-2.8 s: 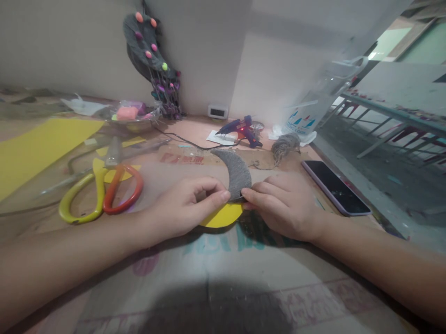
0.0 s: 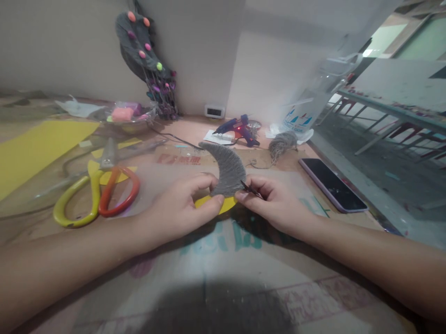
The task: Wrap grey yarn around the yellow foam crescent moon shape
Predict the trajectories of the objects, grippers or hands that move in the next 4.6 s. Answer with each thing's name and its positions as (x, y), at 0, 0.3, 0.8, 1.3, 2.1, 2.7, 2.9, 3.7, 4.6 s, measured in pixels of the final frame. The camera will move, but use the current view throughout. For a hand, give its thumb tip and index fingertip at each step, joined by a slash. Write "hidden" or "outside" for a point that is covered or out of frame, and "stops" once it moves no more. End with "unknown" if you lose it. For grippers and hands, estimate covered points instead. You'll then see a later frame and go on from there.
yellow crescent moon wrapped in grey yarn: (231, 180) (230, 180) (233, 179) (230, 183) (226, 187) (227, 186) (228, 186) (225, 188) (227, 191)
left hand: (221, 196)/(220, 203) (221, 199)/(223, 203) (220, 190)/(214, 207) (221, 188)/(208, 206) (224, 200)/(219, 207) (224, 189)/(210, 207) (225, 191)/(215, 206) (226, 186)/(213, 202) (228, 187)/(213, 203)
right hand: (234, 199)/(240, 201) (235, 196)/(241, 202) (235, 192)/(242, 198) (233, 197)/(238, 199) (235, 203)/(238, 208) (235, 197)/(241, 205) (234, 196)/(239, 205) (231, 202)/(236, 203) (227, 207)/(235, 207)

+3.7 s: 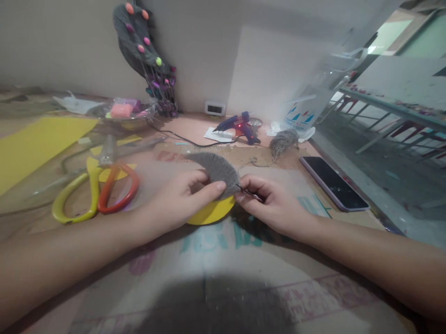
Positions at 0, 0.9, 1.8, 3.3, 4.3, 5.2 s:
small black thread snips: (248, 192) (249, 195) (247, 197) (250, 184) stops
left hand: (226, 184)/(213, 200) (229, 184)/(213, 200) (221, 201)/(203, 212) (228, 192)/(205, 202) (221, 196)/(234, 195) (223, 179)/(210, 194)
right hand: (231, 200)/(237, 201) (227, 205)/(235, 205) (228, 204)/(241, 209) (231, 190)/(247, 199) (236, 189)/(249, 197) (236, 189)/(245, 196)

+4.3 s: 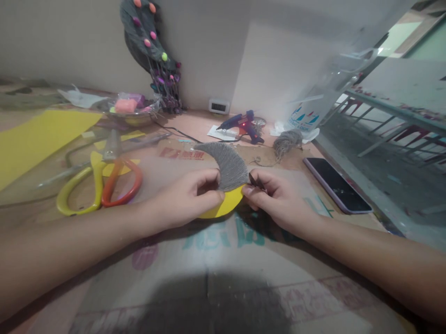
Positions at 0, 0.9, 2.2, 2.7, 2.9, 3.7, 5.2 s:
yellow crescent moon wrapped in grey yarn: (233, 179) (234, 182) (233, 187) stops
small black thread snips: (256, 183) (256, 182) (238, 197) (237, 197) (237, 197) (237, 199) (237, 201)
left hand: (225, 195)/(238, 193) (228, 177)/(214, 192) (230, 183)/(214, 198) (230, 183)/(215, 199) (230, 183)/(214, 199) (230, 187)/(215, 202) (231, 187)/(215, 200)
right hand: (240, 187)/(253, 197) (241, 188)/(249, 195) (246, 198)/(241, 196) (246, 198)/(241, 196) (246, 199)/(241, 195) (247, 200)/(241, 200) (245, 203)/(239, 196)

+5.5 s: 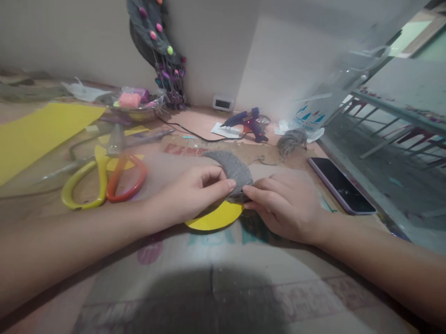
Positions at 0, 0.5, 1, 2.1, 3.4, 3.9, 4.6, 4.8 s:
yellow crescent moon wrapped in grey yarn: (240, 186) (239, 187) (239, 186) (244, 174) (236, 185) stops
small black thread snips: (241, 199) (240, 200) (240, 197) (273, 180) (266, 176) (266, 180) (263, 190) (262, 190)
left hand: (237, 184)/(221, 198) (237, 183)/(221, 197) (238, 183)/(222, 197) (232, 188)/(230, 197) (235, 176)/(219, 194) (238, 190)/(215, 200) (236, 196)/(227, 201) (234, 198)/(231, 201)
right hand: (249, 202)/(244, 193) (247, 202)/(242, 194) (248, 201)/(243, 195) (250, 177)/(264, 196) (249, 178)/(253, 189) (248, 182)/(254, 194) (243, 192)/(251, 198) (242, 193)/(250, 199)

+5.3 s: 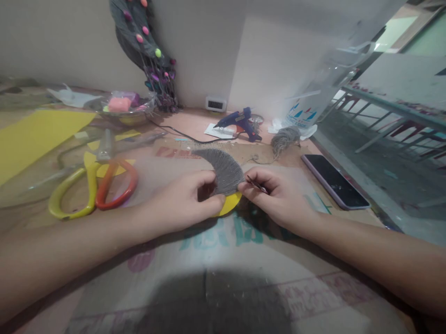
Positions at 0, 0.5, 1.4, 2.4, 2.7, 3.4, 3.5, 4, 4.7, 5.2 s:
small black thread snips: (256, 185) (257, 180) (257, 181) (257, 181) (257, 180) (249, 188) (242, 193) (243, 195) (241, 197) (244, 194)
left hand: (223, 197)/(219, 201) (225, 188)/(213, 201) (223, 197)/(213, 202) (227, 195)/(215, 204) (229, 184)/(214, 202) (226, 184)/(206, 202) (225, 184)/(207, 202) (227, 187)/(210, 205) stops
right hand: (236, 186)/(245, 194) (239, 181)/(248, 193) (239, 183)/(245, 192) (239, 185)/(253, 196) (239, 183)/(252, 197) (248, 188)/(246, 189) (246, 193)/(245, 193) (249, 199)/(249, 194) (253, 204)/(247, 198) (251, 199)/(249, 194)

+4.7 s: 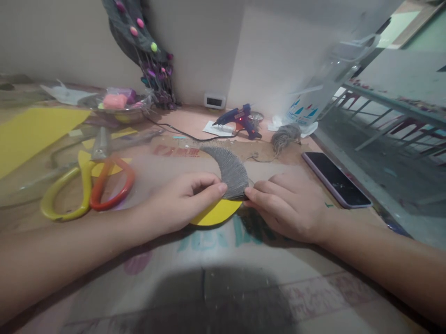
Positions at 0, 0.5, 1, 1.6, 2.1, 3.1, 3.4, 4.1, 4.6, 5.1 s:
small black thread snips: (241, 197) (244, 194) (243, 195) (242, 195) (246, 194) (241, 198) (242, 199) (241, 199) (247, 203) (264, 185)
right hand: (253, 204)/(247, 198) (250, 199)/(248, 193) (248, 199)/(247, 194) (246, 198)/(248, 195) (251, 199)/(250, 192) (248, 202)/(247, 198) (250, 202)/(246, 197) (247, 205)/(243, 198) (252, 208)/(248, 199) (248, 188)/(254, 200)

